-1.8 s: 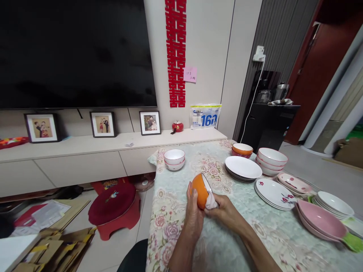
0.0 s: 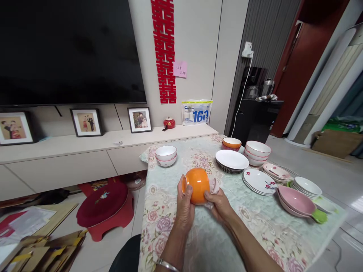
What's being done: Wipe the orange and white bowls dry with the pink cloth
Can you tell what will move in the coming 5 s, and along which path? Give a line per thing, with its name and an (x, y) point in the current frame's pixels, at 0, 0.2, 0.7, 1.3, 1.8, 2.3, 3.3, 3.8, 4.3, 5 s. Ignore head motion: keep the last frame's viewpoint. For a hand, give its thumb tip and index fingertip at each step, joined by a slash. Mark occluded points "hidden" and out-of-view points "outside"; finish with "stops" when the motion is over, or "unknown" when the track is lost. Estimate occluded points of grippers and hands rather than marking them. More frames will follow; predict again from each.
orange bowl with white interior: (197, 185) (189, 188) (196, 187) (191, 185) (194, 186) (198, 187) (198, 186) (204, 190) (204, 184) (201, 188)
pink cloth: (213, 189) (201, 202) (209, 192) (205, 197) (210, 193) (215, 187) (220, 184) (226, 178) (194, 191) (212, 182)
left hand: (187, 184)/(185, 175) (180, 182)/(188, 180) (185, 182)/(188, 177) (183, 182)/(187, 177) (183, 181)/(186, 176) (187, 182)/(189, 176) (184, 183)/(194, 178) (193, 188)/(194, 180) (205, 195)/(201, 187) (200, 191)/(199, 183)
right hand: (201, 194)/(196, 186) (190, 212)/(187, 204) (197, 200)/(191, 191) (194, 203)/(190, 194) (197, 199)/(191, 188) (203, 191)/(197, 184) (208, 187)/(206, 178) (217, 174)/(218, 174) (196, 193)/(192, 186) (212, 169)/(206, 174)

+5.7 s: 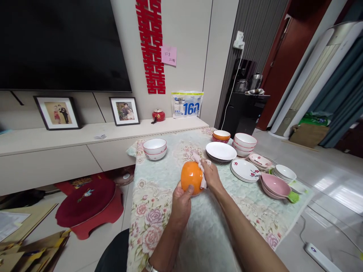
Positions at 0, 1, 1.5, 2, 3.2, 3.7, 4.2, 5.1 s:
orange bowl with white interior: (192, 178) (200, 183) (203, 188) (204, 194) (197, 187) (182, 179) (186, 170) (222, 125)
pink cloth: (201, 170) (213, 176) (210, 157) (194, 178) (204, 187) (212, 211) (213, 205) (213, 205)
left hand: (194, 184)/(192, 174) (197, 186)/(186, 174) (192, 182)/(190, 173) (191, 181)/(195, 175) (191, 184)/(186, 172) (170, 178)/(166, 173) unknown
right hand: (201, 158)/(197, 163) (207, 172)/(208, 178) (205, 164)/(205, 160) (196, 192)/(194, 193) (206, 186)/(204, 187) (215, 194)/(212, 194) (194, 178)/(193, 182) (224, 126)/(224, 129)

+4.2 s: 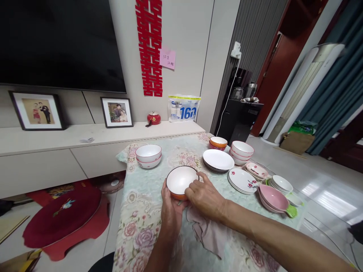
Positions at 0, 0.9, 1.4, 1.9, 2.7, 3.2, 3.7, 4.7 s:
orange bowl with white interior: (183, 183) (220, 133) (218, 137) stops
pink cloth: (208, 233) (208, 233) (208, 233) (208, 233) (208, 233) (208, 233) (208, 233) (185, 180)
white bowl with red floral pattern: (149, 153) (149, 153) (149, 153) (149, 153) (148, 154) (155, 145) (184, 183) (180, 186)
right hand: (191, 191)/(191, 197) (222, 134)/(222, 137) (220, 139)/(220, 141) (219, 140)/(219, 142) (154, 159)/(155, 161) (160, 155)/(158, 157) (191, 195)/(188, 200) (181, 191)/(180, 189)

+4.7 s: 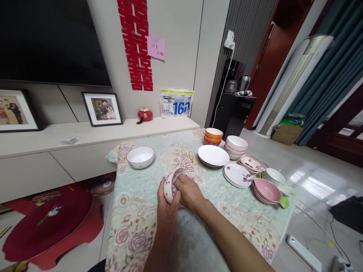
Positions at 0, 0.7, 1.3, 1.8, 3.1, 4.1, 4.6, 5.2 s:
pink cloth: (180, 178) (168, 192) (171, 200) (175, 196) (177, 185) (176, 197) (177, 196) (177, 181)
white bowl with red floral pattern: (175, 186) (164, 187) (166, 187) (170, 185) stops
left hand: (178, 190)/(165, 177) (162, 187)/(150, 180) (162, 187)/(156, 182) (169, 189)/(158, 182) stops
right hand: (175, 191)/(175, 189) (177, 211)/(168, 204) (170, 212)/(163, 208) (170, 207)/(166, 205) (174, 206)/(170, 206) (171, 208)/(167, 205) (173, 207)/(168, 205) (176, 204)/(170, 206)

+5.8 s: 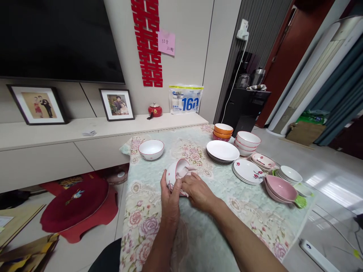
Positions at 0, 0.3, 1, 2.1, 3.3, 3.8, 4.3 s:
pink cloth: (185, 174) (186, 188) (205, 175) (191, 174) (197, 165) (189, 174) (200, 161)
white bowl with red floral pattern: (178, 175) (179, 174) (188, 175) (187, 187) (196, 189) (189, 191) (193, 185)
right hand: (186, 193)/(178, 193) (178, 196)/(176, 195) (196, 176)/(191, 171) (195, 175)/(187, 172) (201, 166)/(198, 173) (194, 178)/(187, 170) (204, 163)/(192, 163)

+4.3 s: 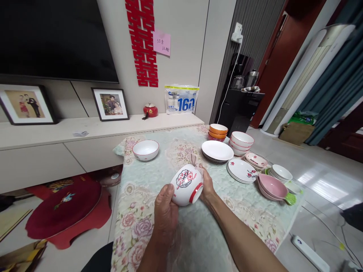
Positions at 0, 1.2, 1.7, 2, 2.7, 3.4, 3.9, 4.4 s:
pink cloth: (195, 161) (186, 171) (198, 170) (190, 165) (189, 167) (188, 169) (191, 165) (197, 163)
white bowl with red floral pattern: (187, 185) (186, 192) (184, 183) (183, 186) (188, 186) (187, 193) (188, 191) (192, 190)
left hand: (174, 184)/(175, 191) (183, 189)/(182, 197) (174, 185)/(174, 187) (179, 186)/(179, 193) (177, 188)/(176, 194) (188, 192)/(184, 199) (182, 190)/(178, 199) (181, 187)/(180, 193)
right hand: (199, 163)/(187, 163) (191, 174)/(184, 170) (198, 165)/(193, 171) (194, 172)/(187, 167) unknown

